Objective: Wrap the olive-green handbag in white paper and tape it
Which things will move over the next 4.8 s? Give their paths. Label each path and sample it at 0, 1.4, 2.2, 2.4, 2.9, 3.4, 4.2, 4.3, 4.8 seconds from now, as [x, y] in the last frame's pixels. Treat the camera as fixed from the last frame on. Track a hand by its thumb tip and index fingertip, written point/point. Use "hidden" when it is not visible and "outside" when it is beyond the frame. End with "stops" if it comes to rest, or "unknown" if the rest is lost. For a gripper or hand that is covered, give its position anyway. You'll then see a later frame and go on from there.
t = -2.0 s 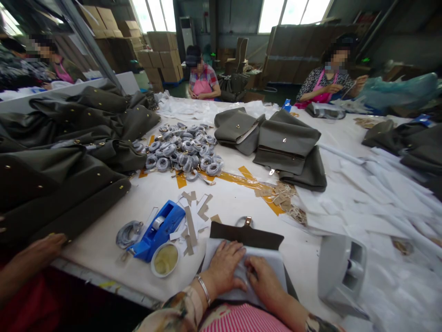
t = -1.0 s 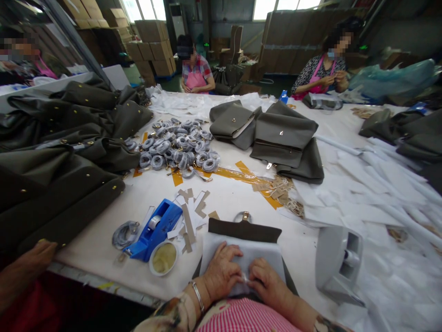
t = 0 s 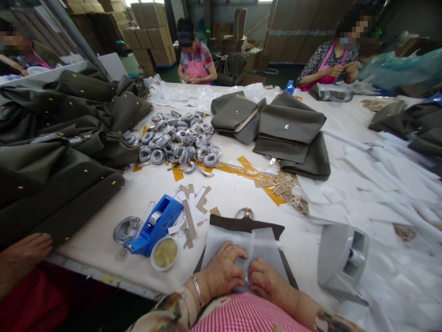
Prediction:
left hand: [245, 289]/[242, 283] [248, 292]/[240, 283] [247, 283]/[247, 276] [247, 282]/[247, 275] [243, 279]/[245, 277] [247, 284]/[247, 281] [244, 283]/[243, 277] [243, 282]/[244, 276] [240, 281]/[247, 268]
right hand: [251, 287]/[254, 291] [252, 280]/[245, 272] [250, 282]/[246, 270] [250, 281]/[247, 271] [250, 282]/[246, 268] [251, 281]/[246, 267] [255, 278]/[246, 266] stops

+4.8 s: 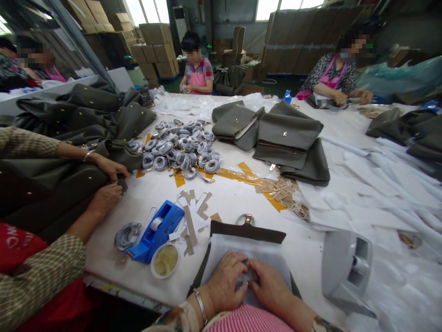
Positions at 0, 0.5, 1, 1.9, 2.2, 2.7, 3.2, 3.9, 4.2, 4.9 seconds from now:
white paper sheet: [247, 261] [245, 263] [243, 266] [244, 268] [245, 269] [242, 272] [241, 272] [246, 272] [250, 272] [255, 269]
left hand: [241, 289]/[248, 276] [248, 283]/[249, 256] [250, 284]/[241, 242] [247, 276]/[236, 249] [244, 270]/[238, 248] [240, 271]/[228, 246] [234, 269]/[227, 244] [251, 290]/[249, 251] [251, 297]/[250, 249] [251, 293]/[249, 249]
right hand: [255, 285]/[248, 275] [258, 274]/[248, 257] [250, 258]/[248, 244] [253, 253]/[260, 252] [254, 252]/[258, 250] [245, 256]/[253, 252] [252, 258]/[252, 245] [255, 259]/[254, 244] [265, 265]/[259, 252] [254, 229]/[254, 214]

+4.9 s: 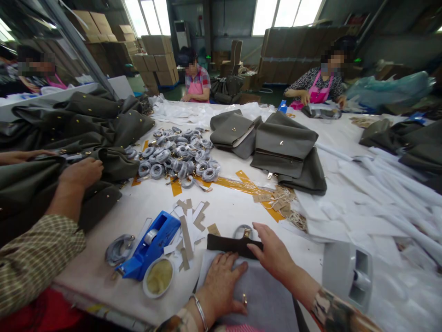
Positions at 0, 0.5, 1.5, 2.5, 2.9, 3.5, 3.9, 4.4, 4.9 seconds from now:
olive-green handbag: [247, 281] [246, 289] [244, 290] [245, 291] [245, 294] [245, 294] [245, 297] [245, 304] [245, 315]
white paper sheet: [254, 288] [247, 304] [238, 302] [242, 303] [245, 310] [244, 310] [245, 314] [242, 307] [241, 312]
left hand: [250, 315]/[248, 265] [247, 321]/[241, 277] [234, 302]/[227, 299] [249, 312]/[244, 298] [250, 314]/[245, 296] [248, 313]/[243, 295] [244, 327]/[244, 297] [214, 331]/[223, 297] outside/[224, 314]
right hand: [253, 243]/[252, 226] [249, 288]/[244, 289] [248, 311]/[244, 306] [247, 310]/[239, 289] [254, 306]/[248, 295] [246, 307]/[245, 308] [262, 328]/[253, 300] outside/[258, 303] outside/[259, 305]

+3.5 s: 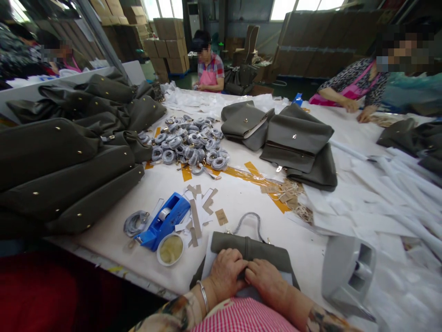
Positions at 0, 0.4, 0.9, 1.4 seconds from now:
olive-green handbag: [248, 269] [248, 271] [248, 277] [247, 286]
left hand: [250, 285]/[246, 269] [246, 295]/[248, 271] [219, 296]/[228, 269] [223, 308]/[229, 283]
right hand: [248, 281]/[247, 281] [262, 298]/[255, 274] [266, 309]/[260, 278] [267, 306]/[260, 280]

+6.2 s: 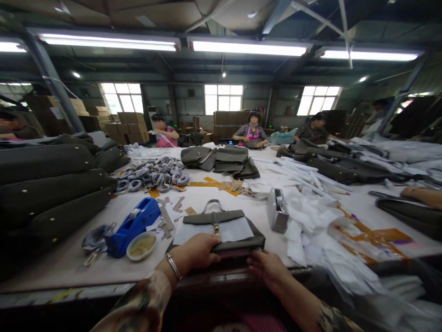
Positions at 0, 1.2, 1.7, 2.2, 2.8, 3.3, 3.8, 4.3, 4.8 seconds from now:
left hand: [220, 262]/[222, 250] [221, 252]/[222, 254] [225, 256]/[222, 257] [196, 267]/[203, 256] [187, 269]/[203, 250] [208, 262]/[211, 246] [223, 256]/[224, 255] [220, 253]/[227, 246] [222, 255]/[226, 247]
right hand: [248, 250]/[253, 252] [249, 252]/[241, 243] [247, 254]/[232, 245] [253, 254]/[236, 249] stops

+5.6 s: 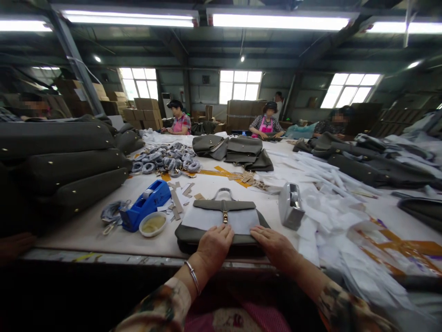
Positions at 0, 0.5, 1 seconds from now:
left hand: [230, 240]/[235, 233] [232, 244]/[235, 233] [229, 250]/[237, 233]
right hand: [261, 242]/[248, 233] [261, 252]/[246, 236] [250, 255]/[244, 226]

